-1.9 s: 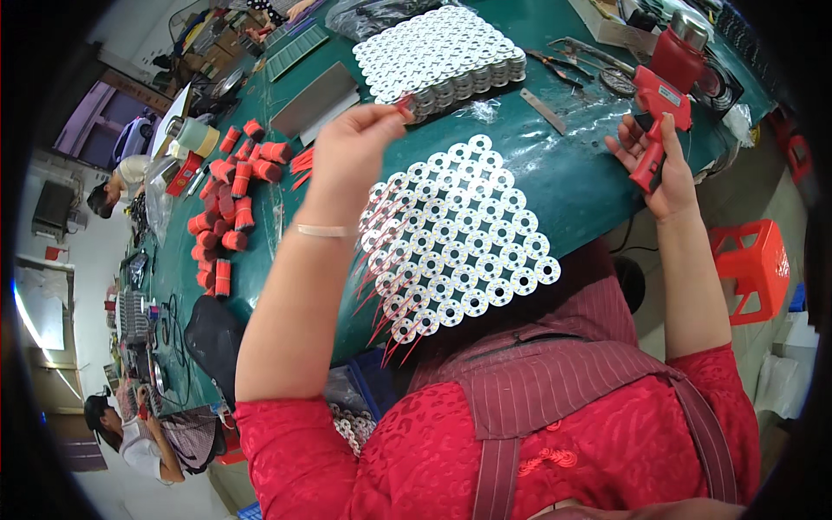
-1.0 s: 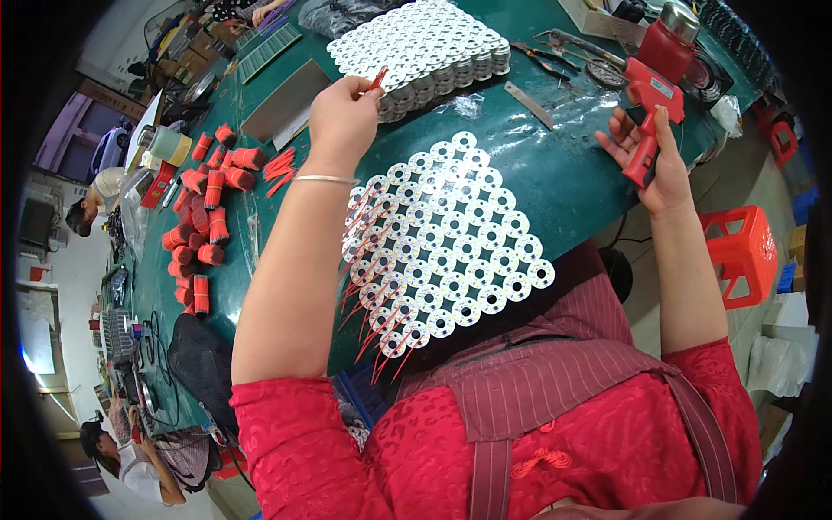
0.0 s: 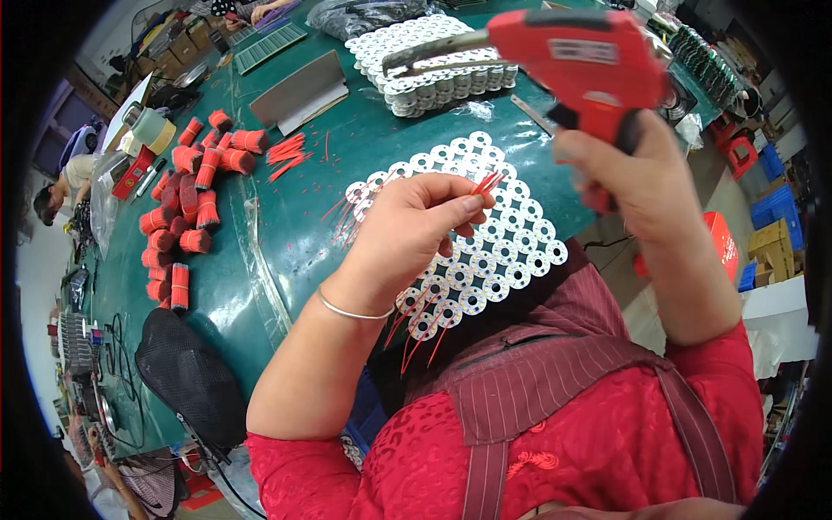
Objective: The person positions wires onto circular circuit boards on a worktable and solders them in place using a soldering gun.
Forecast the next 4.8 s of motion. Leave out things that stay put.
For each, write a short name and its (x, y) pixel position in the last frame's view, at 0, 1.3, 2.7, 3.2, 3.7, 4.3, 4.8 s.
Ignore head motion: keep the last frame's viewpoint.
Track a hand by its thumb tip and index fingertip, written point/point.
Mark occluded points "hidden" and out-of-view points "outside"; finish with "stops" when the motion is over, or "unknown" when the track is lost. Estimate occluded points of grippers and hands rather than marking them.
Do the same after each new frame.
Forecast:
red soldering gun: (578, 71) (558, 132) (596, 215) (582, 216) (571, 216) (562, 218) (567, 223)
bunch of short red wires: (485, 185) (509, 213) (423, 218) (426, 218) (427, 223) stops
left hand: (479, 198)/(485, 200) (505, 222)/(511, 224) (406, 223)/(416, 217) (405, 228)/(417, 219) (406, 224)/(420, 217) stops
right hand: (556, 145)/(568, 136) (527, 197)/(512, 146) (588, 263)/(570, 226) (574, 265)/(561, 251) (564, 262)/(557, 252) (556, 261)/(548, 243) (549, 276)/(552, 249)

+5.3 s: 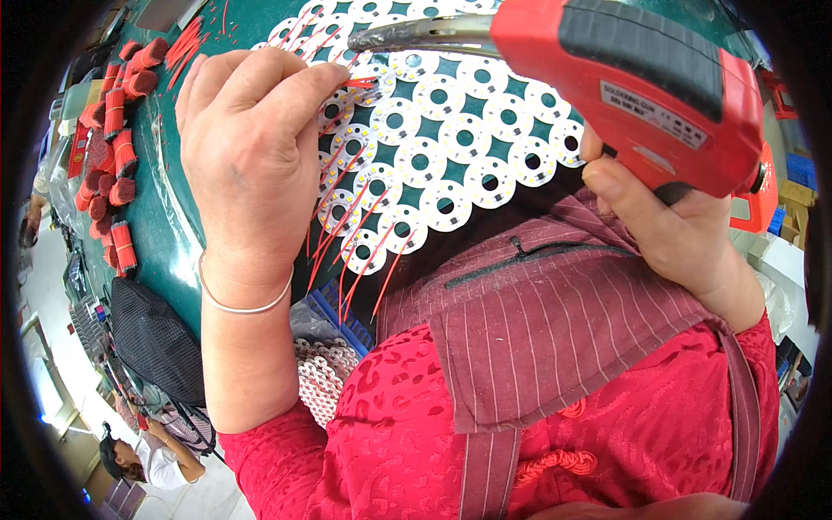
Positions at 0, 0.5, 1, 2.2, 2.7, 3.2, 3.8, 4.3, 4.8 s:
red soldering gun: (624, 91) (643, 90) (667, 125) (633, 123) (637, 120) (638, 115) (641, 119) stops
bunch of short red wires: (356, 83) (357, 83) (356, 99) (360, 103) stops
left hand: (312, 89)/(337, 70) (312, 86)/(338, 69) (325, 111)/(337, 94) (333, 117)/(340, 102) (328, 119)/(332, 116) (339, 122)/(337, 113) (333, 123)/(336, 114) stops
right hand: (602, 172)/(597, 142) (617, 167)/(610, 141) (632, 190)/(625, 122) (605, 204)/(594, 154) (592, 226)/(596, 154) (620, 212)/(629, 111) unknown

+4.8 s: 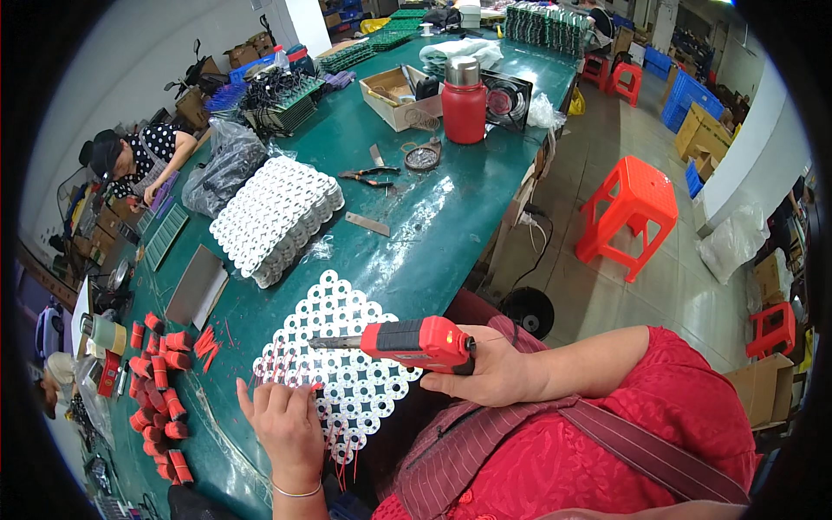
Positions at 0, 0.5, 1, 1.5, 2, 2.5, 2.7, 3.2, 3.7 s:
red soldering gun: (415, 344) (421, 344) (455, 326) (447, 347) (446, 342) (431, 336) (434, 334) (431, 338) (435, 332)
bunch of short red wires: (317, 386) (316, 385) (315, 384) (329, 400) (332, 393) (326, 384) stops
right hand: (428, 387)/(411, 350) (434, 389)/(418, 351) (461, 373)/(438, 347) (462, 391)/(435, 365) (457, 382)/(432, 354) (444, 378)/(424, 352) stops

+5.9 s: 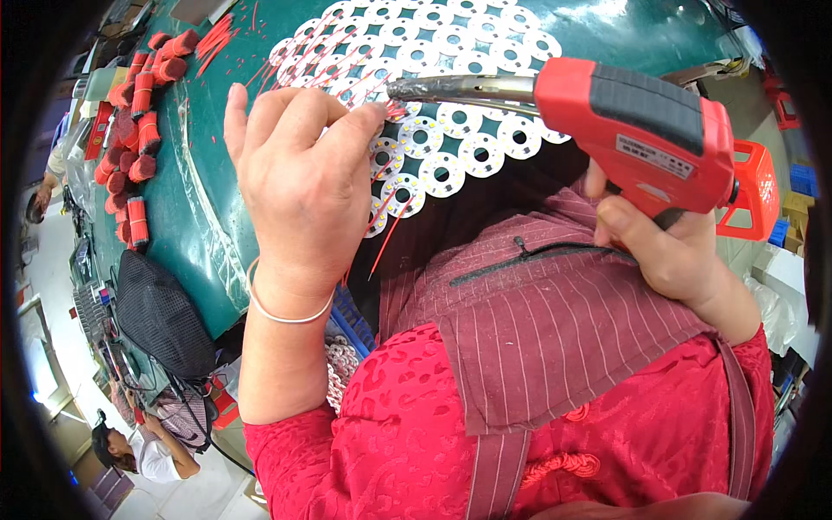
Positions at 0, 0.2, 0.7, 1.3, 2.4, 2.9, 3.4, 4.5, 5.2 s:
red soldering gun: (630, 134) (641, 133) (647, 131) (660, 141) (664, 143) (678, 142) (654, 168) (641, 169) (663, 179)
bunch of short red wires: (393, 110) (393, 110) (390, 110) (406, 121) (406, 117) (396, 134) (406, 148) stops
left hand: (359, 124)/(379, 112) (359, 124)/(378, 113) (367, 119)/(372, 114) (373, 135)/(390, 126) (381, 122)/(391, 114) (370, 144)/(379, 138) (381, 164)/(394, 162) stops
right hand: (607, 211)/(592, 146) (613, 198)/(605, 133) (624, 205)/(610, 134) (629, 216)/(623, 154) (630, 210)/(623, 142) (654, 213)/(633, 139) (631, 238)/(616, 169) (619, 245)/(606, 187) (638, 242)/(625, 177)

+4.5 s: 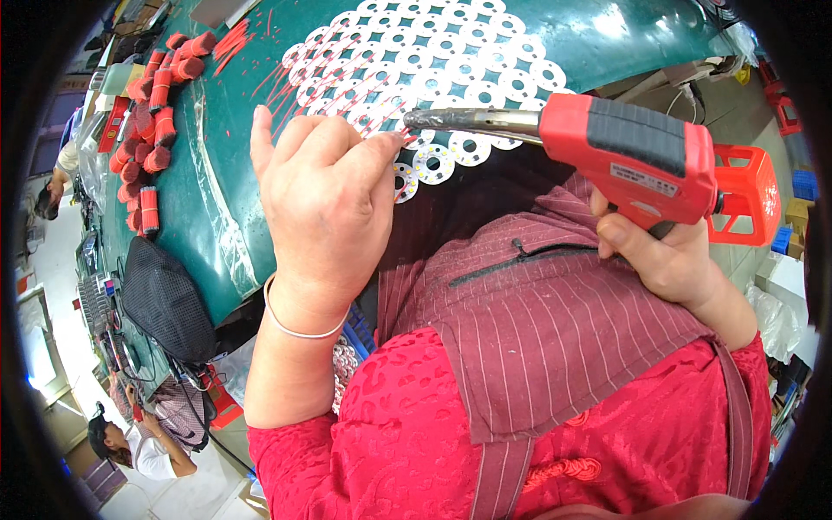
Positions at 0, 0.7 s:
red soldering gun: (624, 157) (645, 165)
right hand: (606, 232)/(591, 177) (623, 227)/(609, 166)

